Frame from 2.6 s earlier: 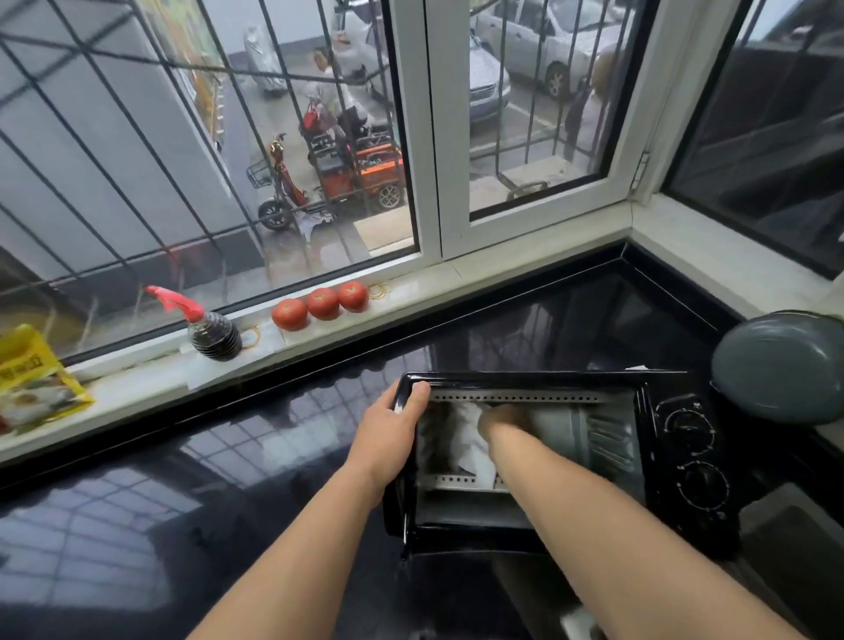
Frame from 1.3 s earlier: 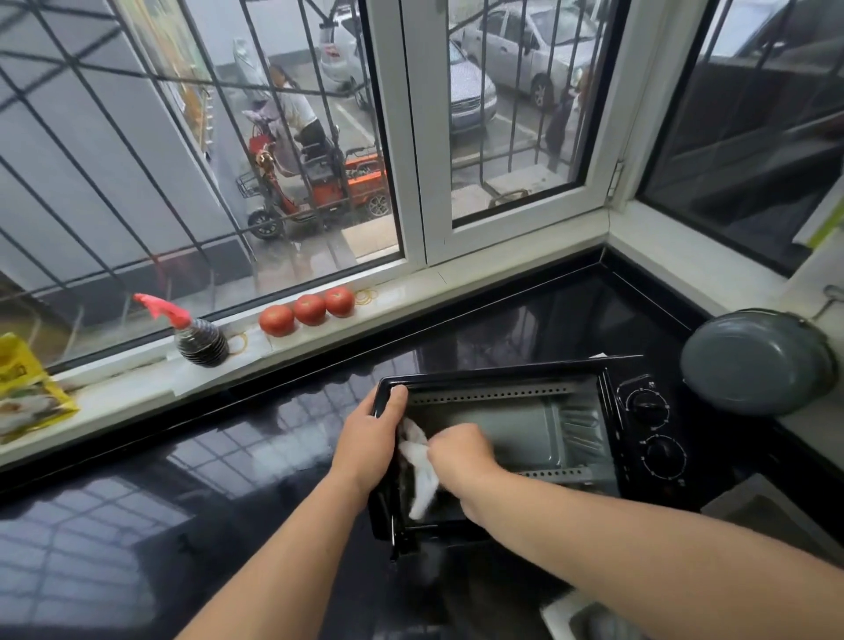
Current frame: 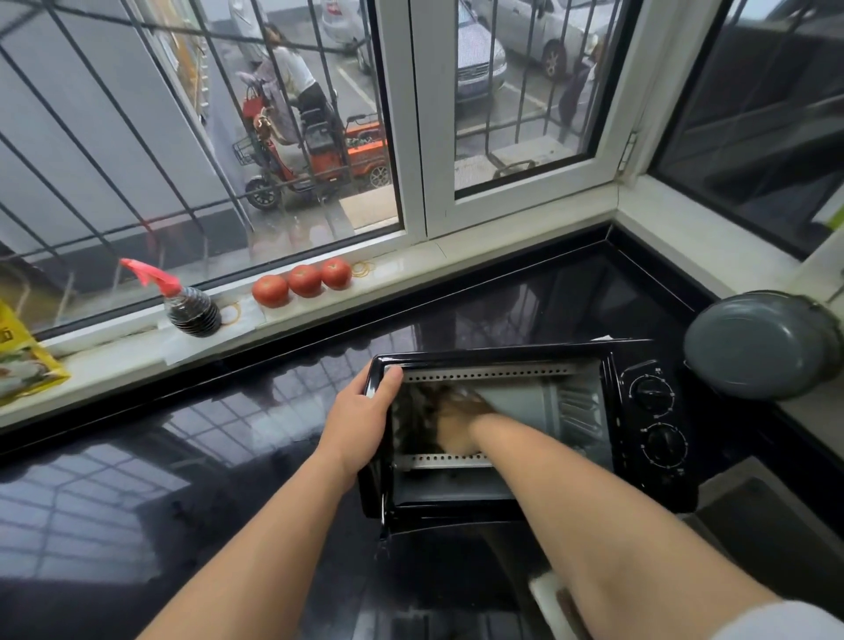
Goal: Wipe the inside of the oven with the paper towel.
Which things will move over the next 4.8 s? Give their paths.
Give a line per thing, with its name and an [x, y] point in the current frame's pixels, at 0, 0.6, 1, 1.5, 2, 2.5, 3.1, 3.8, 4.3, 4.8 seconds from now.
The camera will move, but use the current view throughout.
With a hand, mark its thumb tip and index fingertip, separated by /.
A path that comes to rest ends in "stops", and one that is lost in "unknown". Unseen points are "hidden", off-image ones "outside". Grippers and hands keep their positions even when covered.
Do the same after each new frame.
white paper towel: [455, 397] [549, 391] [542, 419] [548, 392] [550, 390] [553, 389] hidden hidden hidden [461, 404]
right hand: [440, 426]/[433, 407] [505, 419]/[536, 378] [500, 417]/[511, 410] [509, 411]/[523, 399] [411, 419]/[412, 414] [505, 403]/[522, 401] [428, 439]/[428, 442] [497, 434]/[500, 432] [429, 416]/[430, 409] [482, 417]/[477, 375]

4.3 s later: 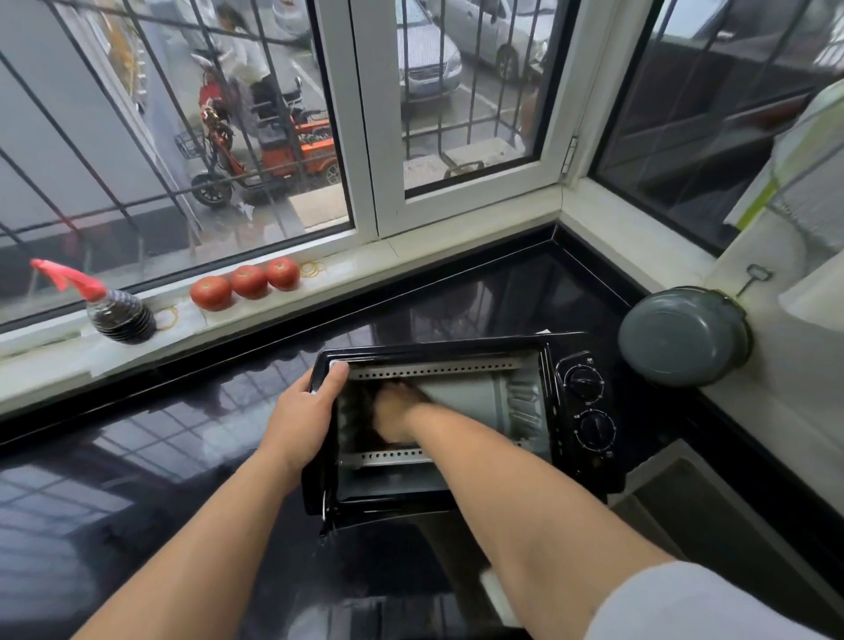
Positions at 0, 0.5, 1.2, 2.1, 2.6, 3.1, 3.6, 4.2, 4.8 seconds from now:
white paper towel: hidden [412, 403] [500, 383] [383, 440] [388, 416] [388, 437] [488, 397] [412, 394] [402, 423]
right hand: [380, 417]/[381, 410] [433, 415]/[428, 373] [448, 410]/[487, 383] [389, 435]/[397, 433] [400, 403]/[410, 404] [384, 431]/[384, 431] [441, 403]/[453, 394] [368, 417]/[362, 397] [379, 438]/[381, 441]

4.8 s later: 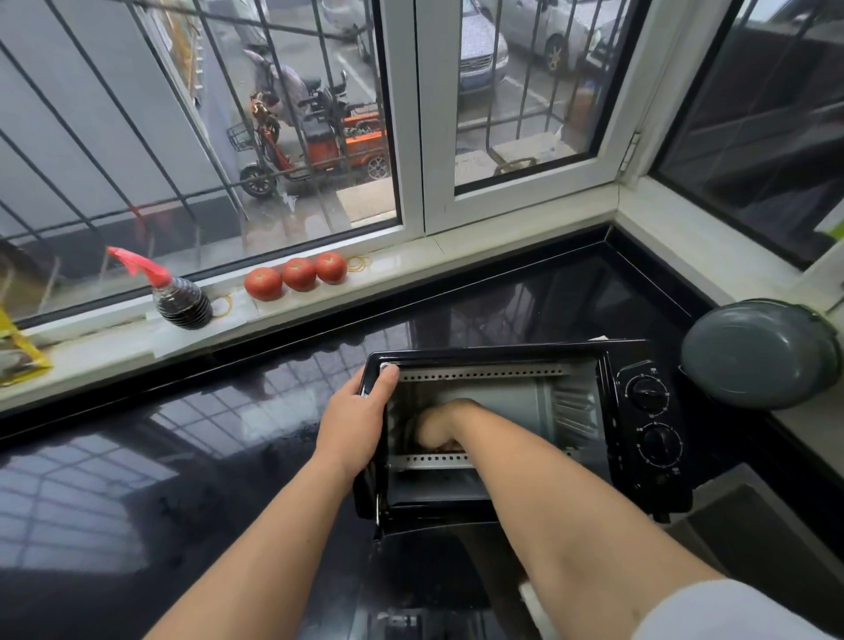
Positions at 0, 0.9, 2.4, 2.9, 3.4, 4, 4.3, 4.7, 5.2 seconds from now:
white paper towel: [445, 425] [427, 473] [460, 468] [466, 471] [468, 481] [520, 487] [513, 494] [514, 498] [501, 484]
black toaster oven: [518, 437] [519, 441] [512, 447] [512, 454] [513, 454] [512, 458] [513, 463] stops
left hand: [391, 362]/[399, 364] [390, 366]/[399, 369] [390, 372]/[398, 375] [389, 378]/[394, 377] [389, 378]/[396, 381] [387, 388]/[372, 362] [385, 391]/[372, 366] stops
right hand: [421, 438]/[422, 440] [409, 447]/[413, 451] [435, 466]/[432, 429] [456, 490]/[468, 481] [485, 475]/[467, 472] [581, 485]/[572, 484] [578, 496]/[577, 507] [585, 500]/[578, 509] [567, 499]/[566, 505]

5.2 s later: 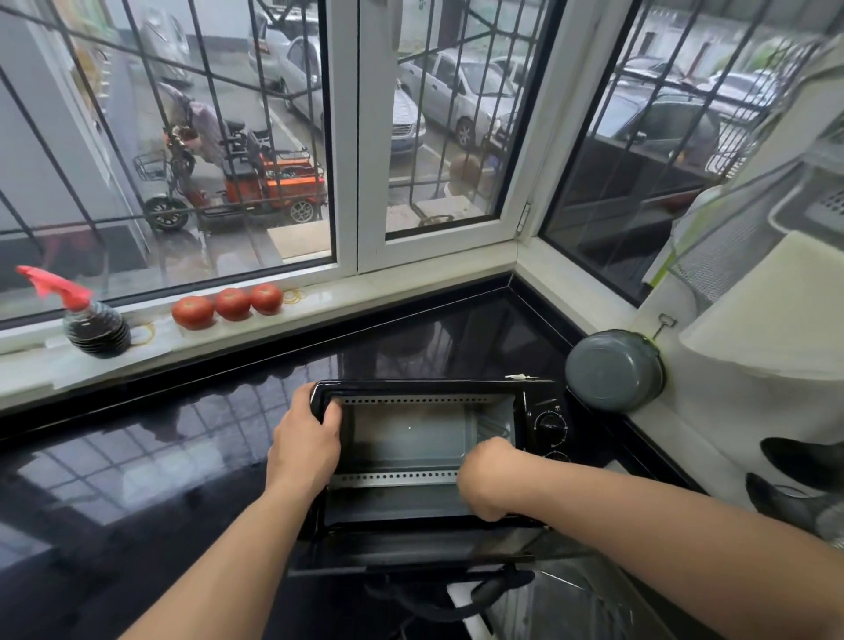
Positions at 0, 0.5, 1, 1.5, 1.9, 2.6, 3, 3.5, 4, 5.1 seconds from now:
white paper towel: [432, 481] [422, 472] [412, 464] [428, 474] [381, 491] [387, 496] [415, 498] [438, 501] [439, 504] [462, 506]
left hand: [329, 400]/[318, 384] [330, 402]/[319, 390] [327, 410]/[319, 401] [326, 418]/[319, 404] [329, 424]/[324, 413] [327, 422]/[322, 410] [328, 418]/[323, 409] [328, 418]/[319, 410] [328, 419]/[320, 410] [328, 423]/[320, 416]
right hand: [485, 486]/[485, 492] [484, 496]/[488, 502] [446, 487]/[438, 475] [375, 455]/[380, 447] [364, 467]/[360, 468] [340, 463]/[327, 455] [370, 510]/[384, 475] [476, 502]/[467, 478] [423, 495]/[415, 487] [487, 504]/[483, 495]

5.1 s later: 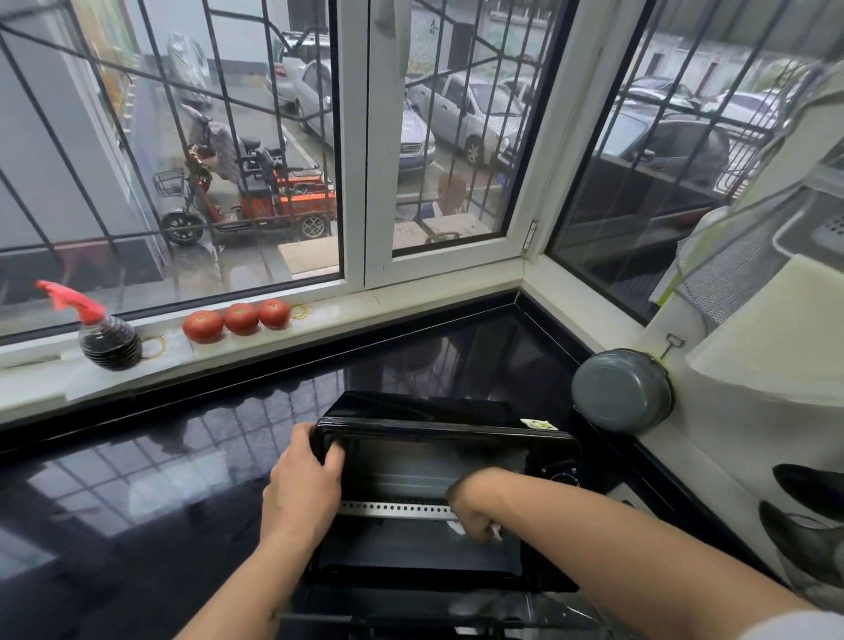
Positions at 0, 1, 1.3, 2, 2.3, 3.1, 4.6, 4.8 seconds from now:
white paper towel: [464, 528] hidden hidden [407, 486] [363, 481] [373, 520] [437, 483] [422, 475]
right hand: [490, 526]/[486, 516] [435, 493]/[421, 478] [443, 486]/[450, 494] [401, 480]/[399, 482] [370, 487]/[351, 486] [340, 519]/[347, 493] [447, 452]/[452, 448] [426, 467]/[425, 461]

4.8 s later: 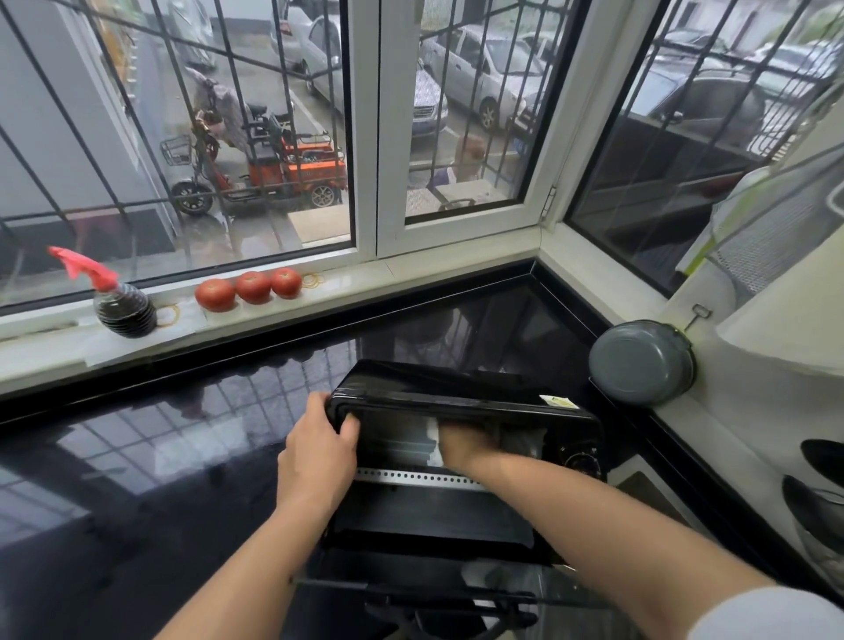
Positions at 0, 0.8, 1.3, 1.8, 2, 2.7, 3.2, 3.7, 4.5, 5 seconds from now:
white paper towel: [435, 443] [450, 500] [488, 502] [486, 514] [474, 518] [443, 528] [494, 436] [508, 425] [529, 438] [505, 436]
black toaster oven: [462, 461] [455, 459] [440, 459] [426, 453] [421, 455] [421, 454] [428, 440] [433, 435] [427, 442] [427, 440]
left hand: [346, 411]/[337, 404] [345, 401]/[327, 402] [331, 416]/[346, 340] [333, 400]/[360, 334] [333, 396]/[363, 331] [348, 377]/[362, 341] [353, 367]/[367, 335] stops
right hand: [440, 436]/[439, 430] [456, 520]/[459, 525] [488, 508]/[511, 503] [495, 550]/[482, 532] [482, 551]/[476, 538] [437, 545]/[447, 556] [495, 487]/[512, 482] [494, 457]/[490, 448] [507, 506]/[516, 479] [496, 490]/[496, 471]

